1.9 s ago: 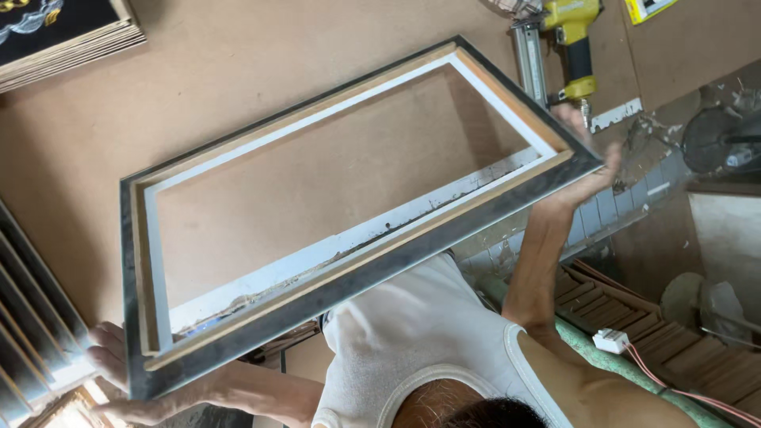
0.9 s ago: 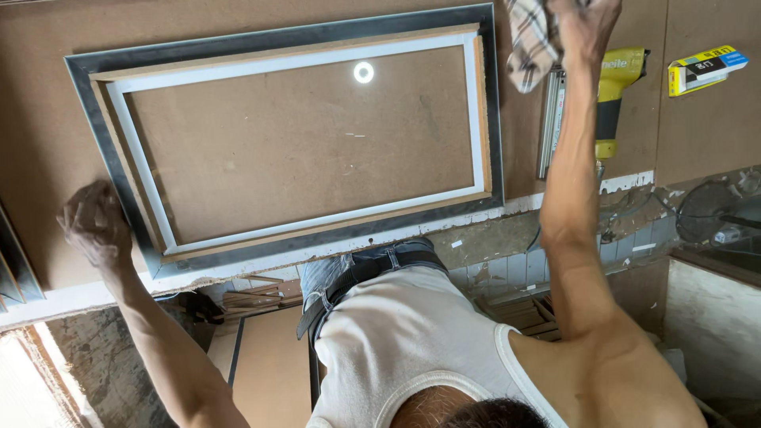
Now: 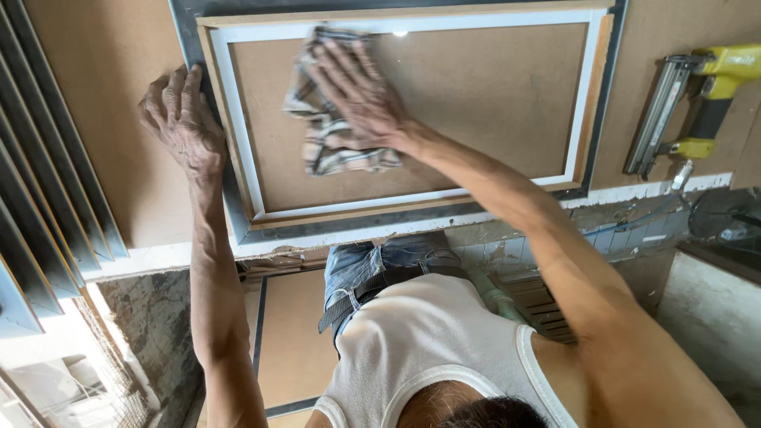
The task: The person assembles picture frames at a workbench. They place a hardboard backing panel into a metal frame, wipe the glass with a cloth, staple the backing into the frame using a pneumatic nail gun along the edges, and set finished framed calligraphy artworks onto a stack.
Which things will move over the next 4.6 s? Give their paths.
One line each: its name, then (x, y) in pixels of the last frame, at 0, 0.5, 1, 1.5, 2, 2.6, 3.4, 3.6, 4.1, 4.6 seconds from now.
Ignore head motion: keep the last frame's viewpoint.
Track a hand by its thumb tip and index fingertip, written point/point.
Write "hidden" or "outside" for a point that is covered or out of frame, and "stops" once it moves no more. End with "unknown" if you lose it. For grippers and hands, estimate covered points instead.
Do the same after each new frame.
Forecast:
plaid cloth: (339, 107) (456, 160) (507, 118) (282, 127) (340, 154) (312, 156) (457, 137) (596, 37) outside outside
left hand: (200, 97)/(195, 72) (180, 96)/(177, 72) (187, 96)/(185, 72) unknown
right hand: (323, 144)/(315, 63) (432, 157)/(484, 144) (479, 122)/(533, 74) (273, 134)/(256, 59) (332, 186)/(332, 114) (297, 191)/(282, 117) (463, 137)/(471, 106) (598, 39)/(607, 17) outside outside

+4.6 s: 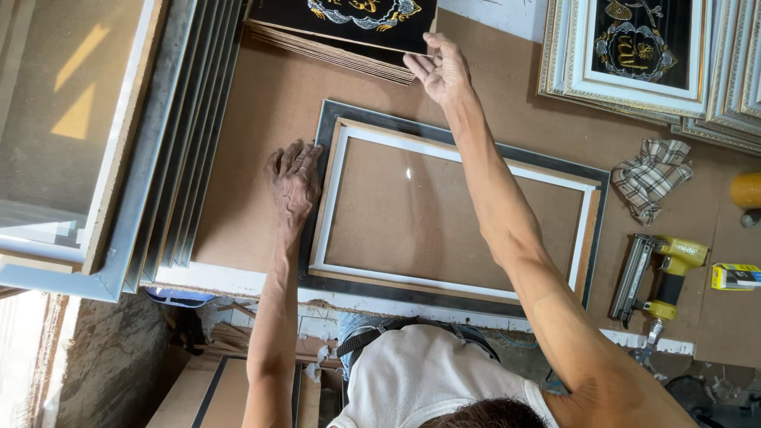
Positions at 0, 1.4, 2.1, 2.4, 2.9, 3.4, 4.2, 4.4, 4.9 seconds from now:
black calligraphy panel with hardboard back: (347, 19) outside outside (634, 32) (443, 185) (423, 213) (445, 203) (446, 205) (428, 210)
left hand: (311, 162)/(317, 147) outside (309, 7)/(299, 6) (440, 67)/(431, 53) (413, 180)/(449, 169) (262, 242)/(282, 217) (298, 230)/(295, 217) (300, 230)/(295, 217) (329, 282)/(294, 225)
right hand: (420, 29)/(419, 25) (417, 30)/(417, 15) outside (690, 88)/(694, 93) (599, 293)/(607, 257) (569, 272)/(570, 253) (570, 268)/(579, 250) (567, 266)/(577, 246) (564, 276)/(578, 254)

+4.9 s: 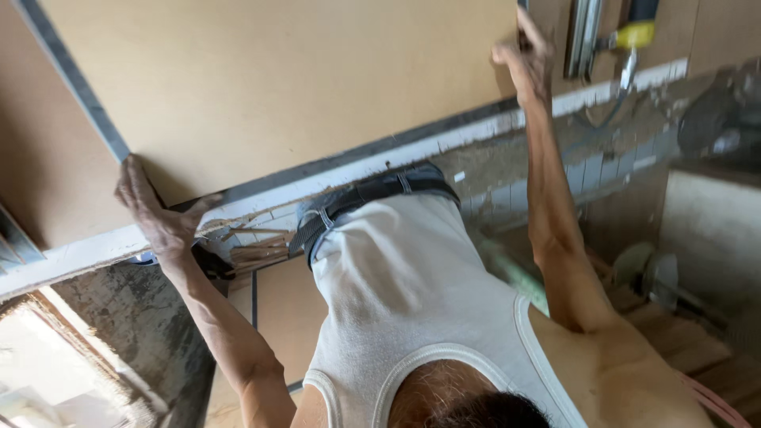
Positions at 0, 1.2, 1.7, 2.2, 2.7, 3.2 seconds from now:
black calligraphy panel with hardboard back: (291, 45) (297, 24) (292, 33) stops
right hand: (496, 46)/(507, 3) (499, 26)/outside (512, 21)/outside (515, 18)/outside (512, 14)/outside (504, 97)/(519, 48)

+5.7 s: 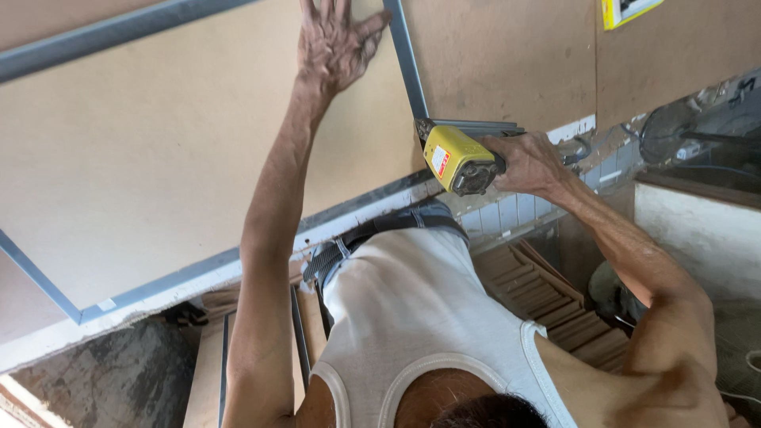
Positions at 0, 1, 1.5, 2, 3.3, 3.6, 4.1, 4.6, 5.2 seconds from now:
yellow pneumatic nail gun: (464, 155) (454, 75) (455, 58) (412, 15) (294, 31) (281, 31) (273, 44) (79, 69) (62, 71)
left hand: (388, 21)/outside (389, 38)/(400, 9) (384, 27)/outside (172, 77)/(120, 29) (190, 86)/(146, 43) (193, 85)/(149, 45) (190, 84)/(143, 38) (114, 108)/(41, 51) (134, 104)/(62, 47)
right hand: (490, 174)/(477, 139) (488, 94)/(470, 56) (479, 87)/(478, 64) (414, 39)/(408, 11) (312, 71)/(303, 44) (305, 71)/(295, 43) (295, 84)/(285, 55) (129, 100)/(116, 70) (117, 104)/(103, 70)

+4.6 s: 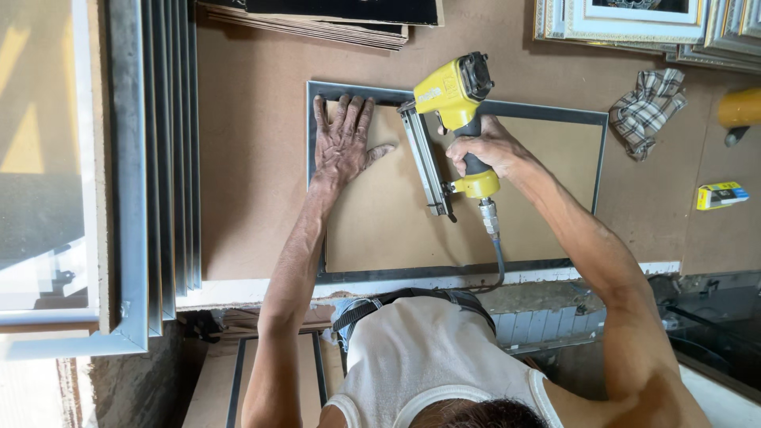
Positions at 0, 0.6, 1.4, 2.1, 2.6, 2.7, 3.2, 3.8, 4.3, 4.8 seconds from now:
yellow pneumatic nail gun: (452, 128) (447, 126) (408, 129) (388, 127) (394, 183) (389, 196) (382, 200) (430, 231) (442, 256) (437, 272)
left hand: (394, 147)/(368, 98) (402, 149)/(375, 99) (366, 161)/(324, 128) (358, 172)/(332, 145) (353, 224)/(329, 199) (351, 228)/(329, 207) (348, 219)/(331, 200) (342, 218)/(322, 196) (356, 247)/(362, 216) (362, 244)/(373, 218)
right hand: (455, 153)/(445, 132) (450, 153)/(440, 130) (420, 154)/(405, 135) (399, 153)/(387, 134) (406, 210)/(393, 191) (403, 223)/(390, 204) (394, 224)/(384, 206) (442, 256)/(428, 235) (453, 284)/(437, 263) (441, 301)/(431, 277)

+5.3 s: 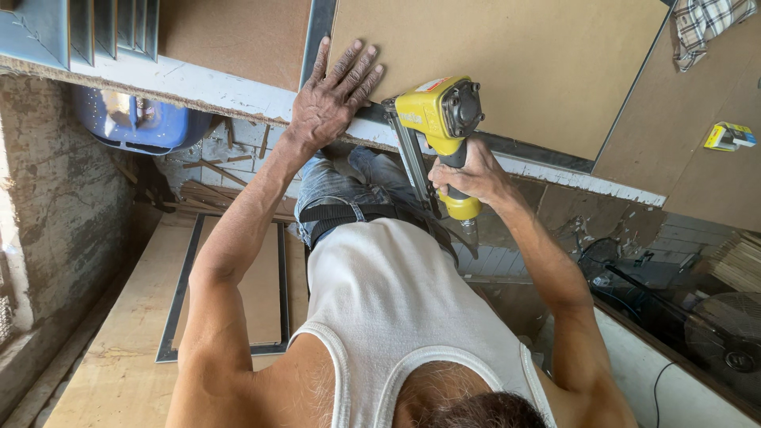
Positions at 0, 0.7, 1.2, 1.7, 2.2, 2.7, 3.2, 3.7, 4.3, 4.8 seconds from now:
dark metal picture frame with glass: (493, 45) (493, 45) (493, 45) (493, 45) (493, 45) (493, 45) (493, 45) (493, 45) (493, 45) (514, 42)
black calligraphy panel with hardboard back: (493, 45) (493, 45) (493, 45) (493, 45) (493, 45) (493, 45) (493, 45) (493, 45) (493, 45) (515, 42)
yellow pneumatic nail gun: (438, 140) (489, 155) (530, 189) (532, 183) (574, 201) (601, 202) (604, 199) (606, 199) (662, 133) (677, 125)
left hand: (364, 103)/(384, 67) (384, 109)/(401, 69) (450, 140)/(495, 95) (440, 140)/(487, 101) (449, 157)/(500, 103) (525, 162)/(566, 132) (527, 159)/(559, 131) (516, 157)/(557, 132) (437, 25)/outside outside
right hand: (434, 172)/(429, 147) (480, 186)/(473, 160) (510, 216)/(507, 194) (514, 214)/(511, 189) (553, 226)/(551, 203) (579, 225)/(578, 202) (580, 223)/(578, 200) (585, 222)/(584, 200) (655, 131)/(672, 119) (667, 103)/(658, 98)

